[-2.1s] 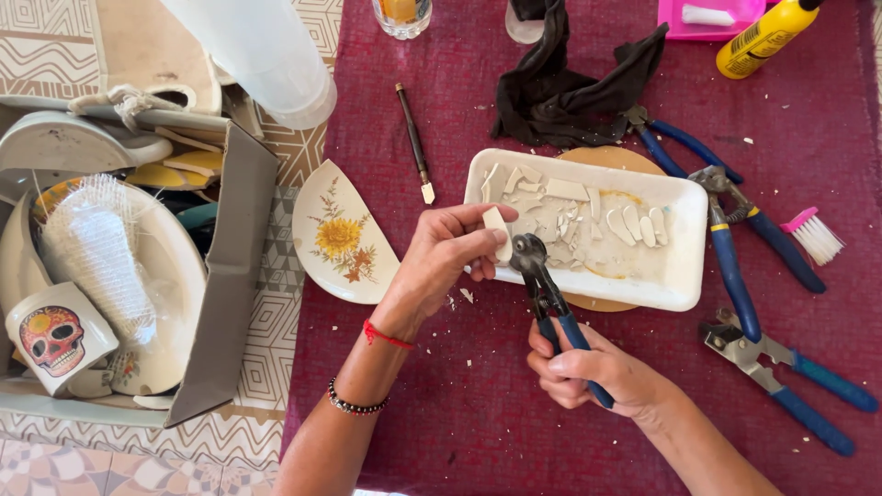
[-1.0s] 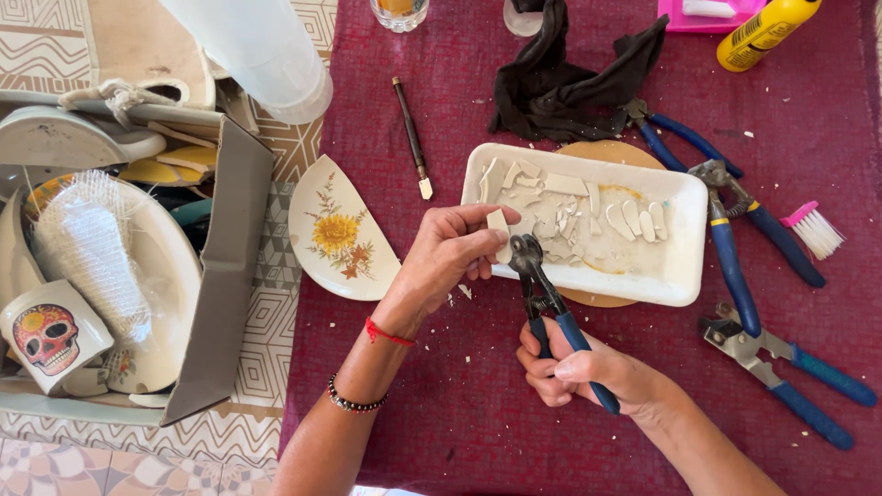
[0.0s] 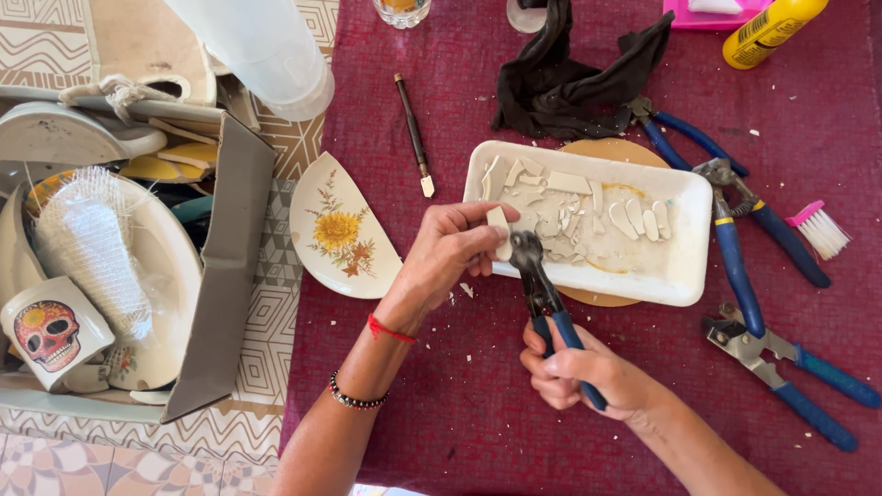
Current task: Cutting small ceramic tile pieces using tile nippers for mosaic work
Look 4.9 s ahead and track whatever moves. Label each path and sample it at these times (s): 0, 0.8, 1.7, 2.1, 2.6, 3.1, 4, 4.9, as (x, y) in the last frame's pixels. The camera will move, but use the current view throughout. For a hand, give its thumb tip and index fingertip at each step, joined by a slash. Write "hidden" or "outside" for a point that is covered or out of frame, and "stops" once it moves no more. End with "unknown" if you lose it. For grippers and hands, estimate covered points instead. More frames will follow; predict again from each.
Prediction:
blue-handled wheeled tile nippers: (547, 303) (555, 301) (550, 303) (552, 297) (578, 283) (575, 285) (557, 296) (559, 293)
small cream ceramic tile piece: (500, 233) (509, 239) (508, 242) (508, 242) (509, 220) (516, 238) (518, 246) (517, 246)
left hand: (503, 232)/(518, 220) (509, 234)/(527, 216) (506, 236)/(527, 227) (508, 235)/(529, 223) (506, 221)/(509, 218) (517, 230)/(513, 216) (520, 236)/(525, 219) (520, 238)/(530, 218)
right hand: (542, 372)/(542, 357) (564, 372)/(537, 353) (550, 369)/(542, 352) (544, 359)/(550, 349) (574, 350)/(558, 330) (571, 350)/(553, 330) (558, 364)/(544, 347) (559, 357)/(555, 342)

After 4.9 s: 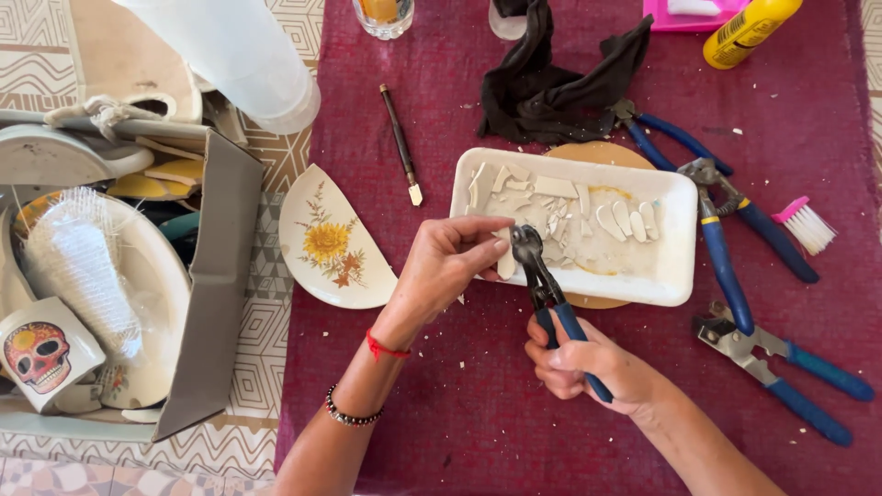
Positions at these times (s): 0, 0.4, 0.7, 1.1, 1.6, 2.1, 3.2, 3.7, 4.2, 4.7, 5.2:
right hand: (549, 361)/(546, 345) (561, 367)/(537, 349) (560, 374)/(533, 355) (560, 375)/(530, 354) (558, 371)/(532, 356) (558, 373)/(534, 358) (566, 345)/(540, 331) (556, 365)/(532, 345) (552, 368)/(531, 351) stops

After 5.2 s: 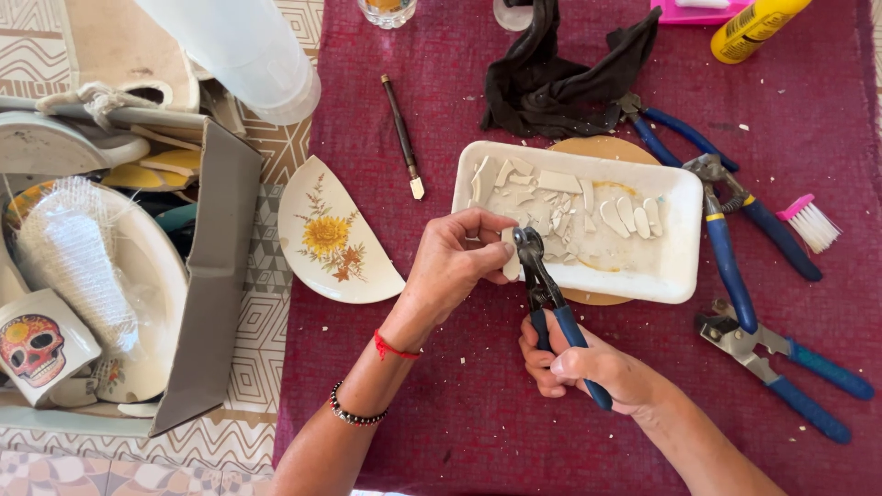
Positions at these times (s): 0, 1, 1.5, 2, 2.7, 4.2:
blue-handled wheeled tile nippers: (549, 299) (548, 295) (562, 286) (555, 293) (550, 300) (544, 301)
small cream ceramic tile piece: (510, 254) (506, 250) (505, 232) (489, 225) (498, 229) (498, 233)
left hand: (510, 246)/(519, 228) (506, 244)/(519, 222) (493, 229)/(515, 220) (496, 218)/(499, 206) stops
right hand: (555, 367)/(531, 351) (545, 359)/(543, 346) (563, 350)/(546, 335) (557, 362)/(539, 342) (557, 373)/(530, 351) (546, 370)/(539, 353)

